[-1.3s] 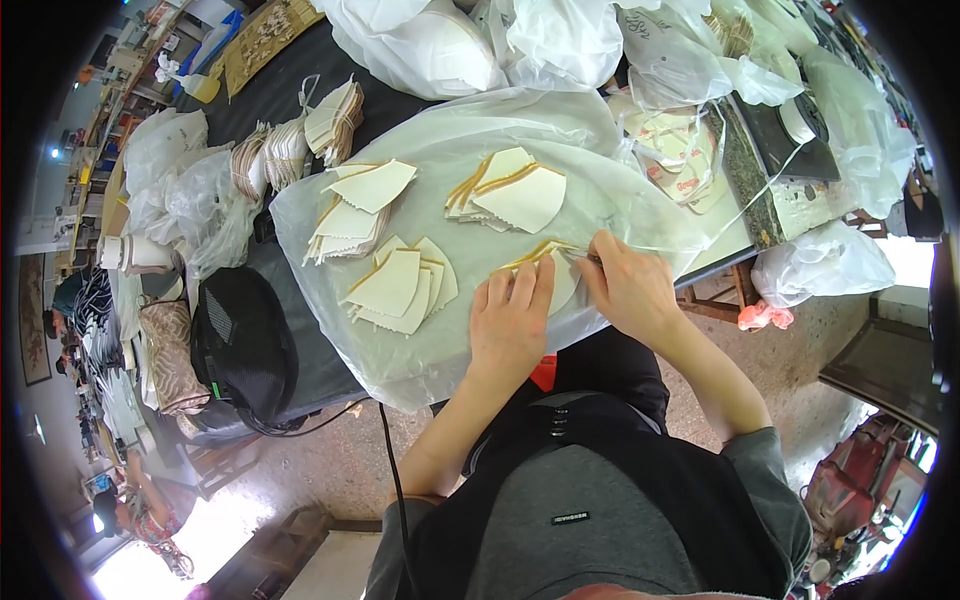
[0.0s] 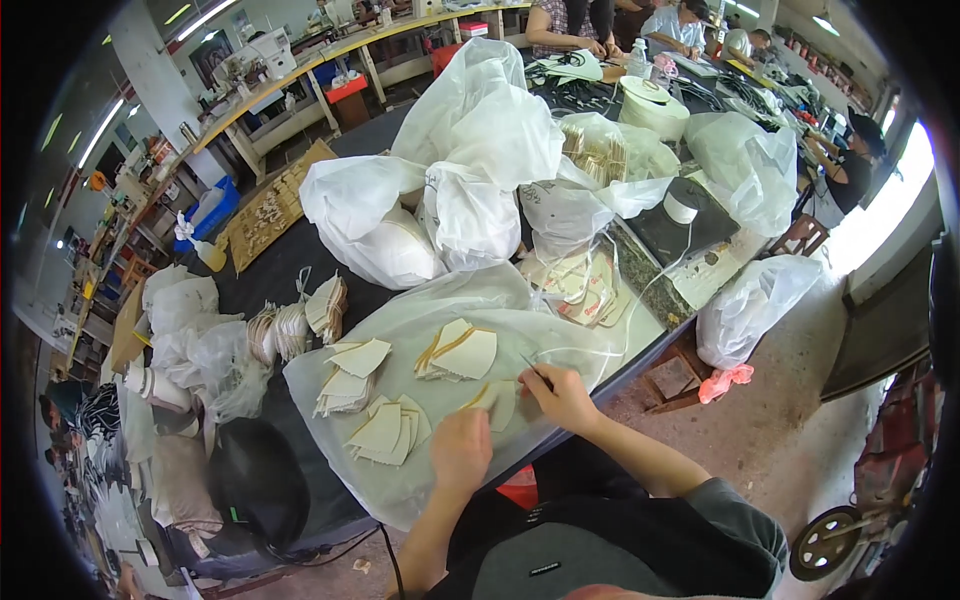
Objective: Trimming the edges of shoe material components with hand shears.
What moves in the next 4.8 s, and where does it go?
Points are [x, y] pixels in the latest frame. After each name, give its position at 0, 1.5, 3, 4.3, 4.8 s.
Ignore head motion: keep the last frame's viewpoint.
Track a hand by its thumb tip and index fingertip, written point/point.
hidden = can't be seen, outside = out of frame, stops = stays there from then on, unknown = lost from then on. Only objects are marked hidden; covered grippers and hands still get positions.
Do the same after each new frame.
small black hand shears: [540, 376] [540, 368] [539, 362] [531, 377] [489, 379]
cream shoe piece with tan edge: [480, 408] [493, 433] [381, 425] [375, 431] [375, 431]
cream shoe piece with tan edge: [507, 402] [507, 402] [507, 402] [507, 402] [495, 422]
long white tape strip: [638, 297] [638, 297] [638, 297] [628, 320] [622, 327]
left hand: [492, 420]/[486, 409] [483, 428]/[483, 415] [420, 442]/[413, 424] [481, 412]/[471, 399] [507, 448]/[493, 425]
right hand: [521, 376]/[518, 381] [529, 368]/[515, 368] [546, 362]/[541, 354] [510, 386]/[508, 388] [485, 395]/[492, 395]

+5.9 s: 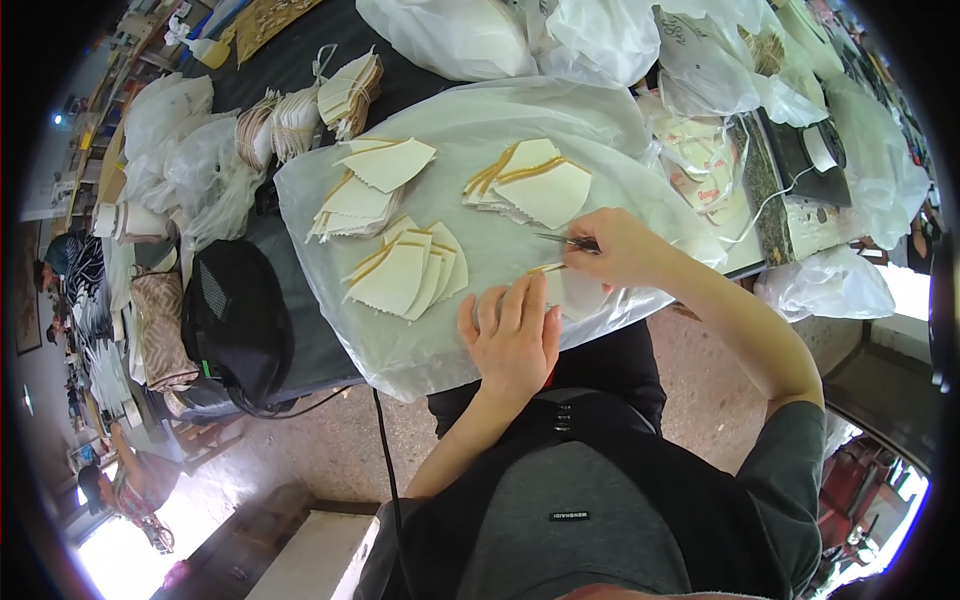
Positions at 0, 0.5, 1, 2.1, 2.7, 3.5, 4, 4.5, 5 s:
small black hand shears: [573, 242] [574, 238] [583, 245] [578, 253] [595, 243] [619, 212] [610, 257] [606, 251] [641, 270]
cream shoe piece with tan edge: [567, 291] [567, 290] [568, 291] [563, 289] [580, 287] [584, 282] [579, 285] [582, 282] [571, 299]
long white tape strip: [738, 240] [730, 239] [734, 240] [732, 239] [739, 239] [758, 245] stops
left hand: [553, 309]/[536, 275] [548, 312]/[533, 278] [548, 308]/[537, 274] [551, 310]/[566, 271] [565, 307]/[580, 266] [563, 305]/[582, 264] [560, 306]/[575, 267] [561, 307]/[574, 267] [546, 314]/[561, 288]
right hand: [573, 256]/[584, 264] [574, 255]/[586, 261] [584, 265]/[598, 267] [585, 260]/[592, 252] [600, 249]/[611, 252] [609, 231]/[613, 215] [610, 265]/[628, 264] [604, 253]/[622, 253] [617, 277]/[634, 258]

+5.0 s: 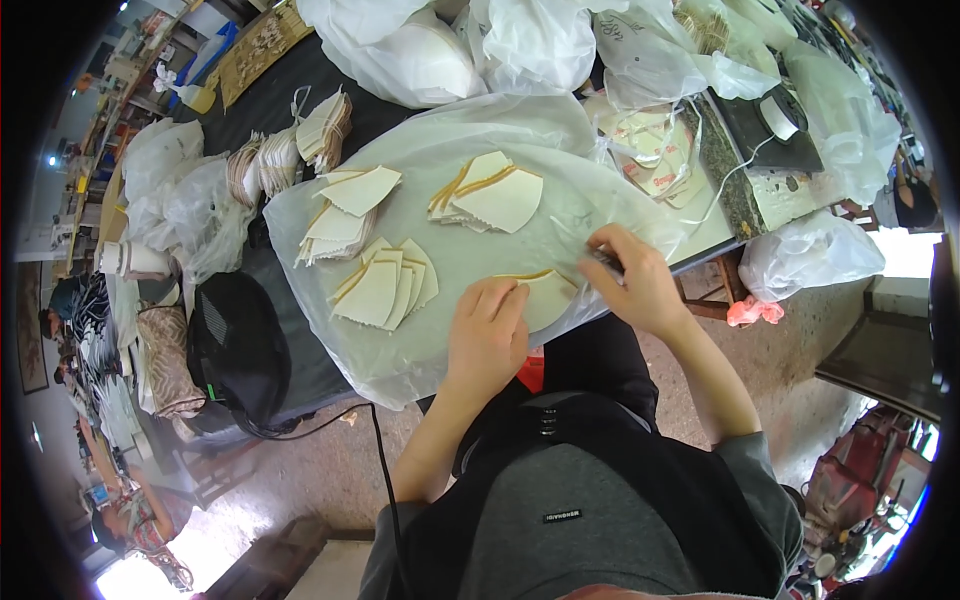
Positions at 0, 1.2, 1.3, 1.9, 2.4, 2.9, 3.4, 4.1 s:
small black hand shears: [603, 259] [591, 240] [591, 226] [602, 283] [578, 256] [558, 265] [572, 251] [558, 267]
cream shoe piece with tan edge: [540, 295] [540, 297] [540, 296] [547, 289] [535, 279] [518, 283] [546, 244] [511, 252]
short white tape strip: [533, 280] [513, 285] [512, 285] [530, 277] [521, 261] [503, 270] [500, 283] [495, 305]
left hand: [517, 313]/[527, 286] [533, 323]/[543, 285] [537, 328]/[540, 292] [538, 327]/[550, 305] [416, 305]/[412, 311] [485, 280]/[474, 300] [400, 304]/[399, 329] [460, 309]/[466, 319]
right hand: [579, 268]/[595, 249] [578, 262]/[585, 264] [577, 250]/[582, 252] [562, 296]/[557, 297] [551, 269]/[557, 274] [535, 274]/[542, 273] [553, 246]/[566, 239] [527, 293]/[519, 296]

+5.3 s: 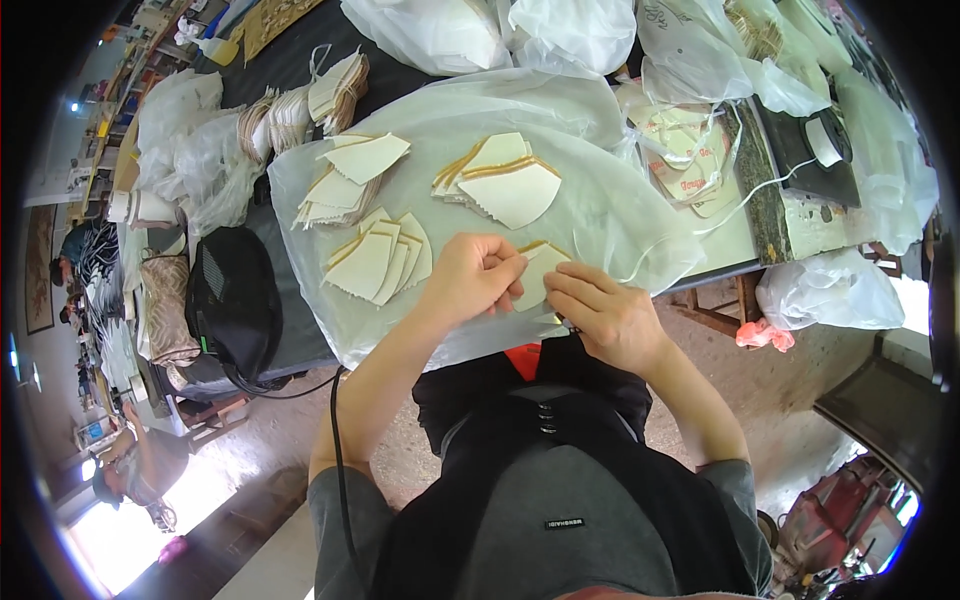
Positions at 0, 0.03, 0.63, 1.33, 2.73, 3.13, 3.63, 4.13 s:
small black hand shears: [567, 321] [568, 320] [562, 298] [571, 295] [548, 288] hidden hidden hidden
cream shoe piece with tan edge: [537, 271] [539, 271] [537, 270] [538, 269] [534, 273] [523, 275] [516, 273] [514, 274]
short white tape strip: [531, 255] [533, 255] [534, 252] [537, 251] [535, 252] [511, 257] [503, 257] [503, 258]
left hand: [524, 259]/[520, 275] [524, 261]/[519, 276] [523, 258]/[520, 275] [525, 257]/[522, 274] [513, 254]/[499, 264] [495, 254]/[484, 267] [484, 250]/[468, 263] [478, 255]/[467, 270]
right hand: [578, 313]/[558, 294] [579, 313]/[558, 294] [584, 293]/[556, 253] [589, 288]/[561, 244] [584, 290]/[540, 255] [591, 288]/[535, 256] [562, 292]/[521, 254] [553, 293]/[505, 255]

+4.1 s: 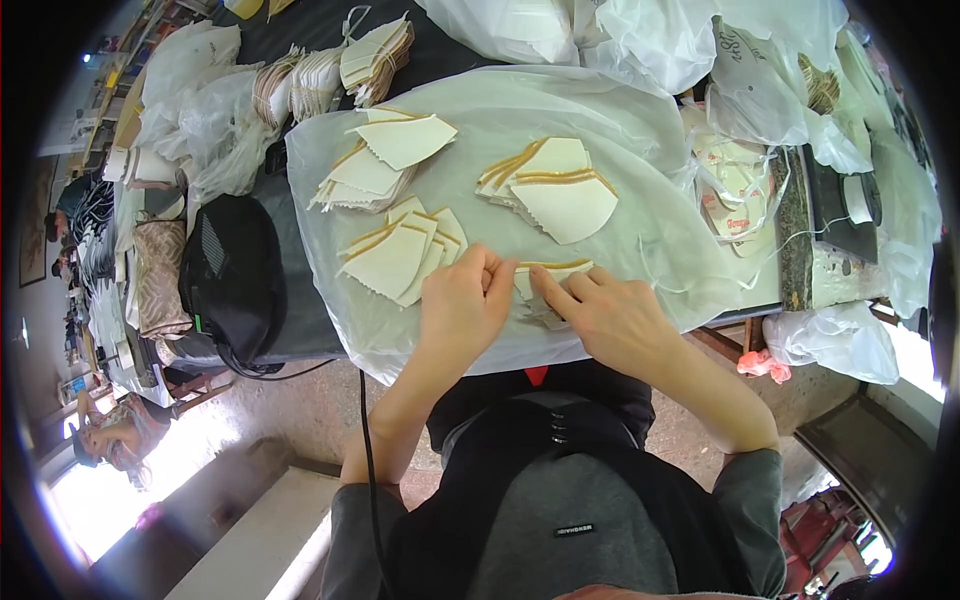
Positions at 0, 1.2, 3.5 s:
cream shoe piece with tan edge: [546, 288] [542, 288] [375, 264]
cream shoe piece with tan edge: [567, 206] [567, 206] [585, 195]
left hand: [511, 264]/[497, 278] [474, 278]/[460, 291] [570, 204]/[559, 177]
right hand: [582, 311]/[540, 268] [571, 307]/[531, 269] outside

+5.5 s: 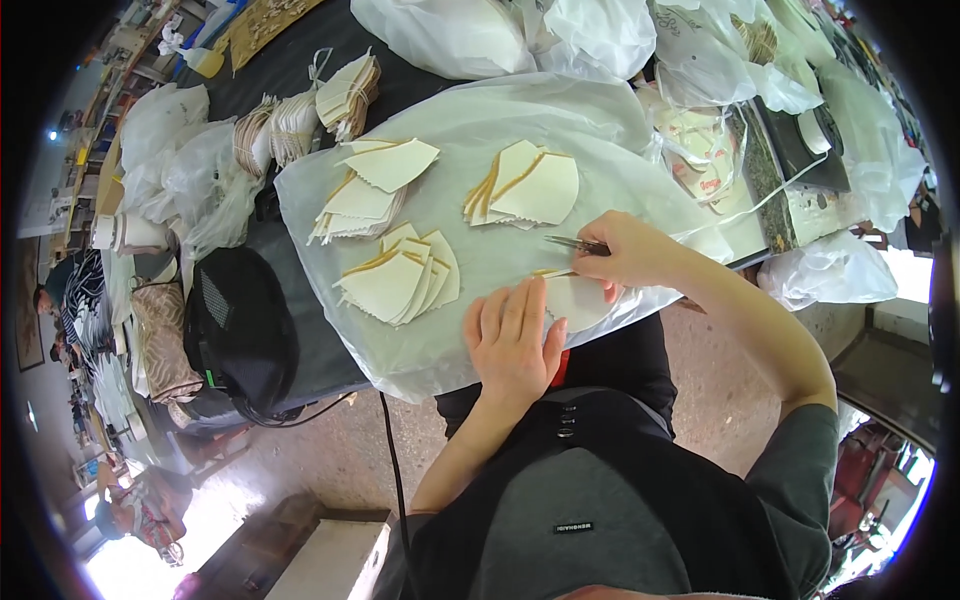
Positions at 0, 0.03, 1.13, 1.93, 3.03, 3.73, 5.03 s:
small black hand shears: [582, 246] [583, 247] [600, 268] [598, 242] [590, 253] [648, 303] [637, 308]
cream shoe piece with tan edge: [571, 300] [572, 300] [579, 298] [578, 297] [573, 296] [584, 323] [578, 332]
long white tape strip: [735, 216] [735, 217] [735, 218] [741, 223] [742, 223] [708, 215] [711, 224]
left hand: [558, 321]/[539, 285] [558, 319]/[540, 283] [575, 319]/[568, 282] [576, 317]/[583, 280] [585, 315]/[599, 273] [581, 313]/[574, 308] [577, 322]/[571, 318]
right hand: [581, 268]/[593, 275] [581, 268]/[593, 275] [602, 279]/[610, 284] [590, 271]/[608, 290] [605, 266]/[611, 256] [644, 310]/[647, 301] [629, 316]/[636, 304]

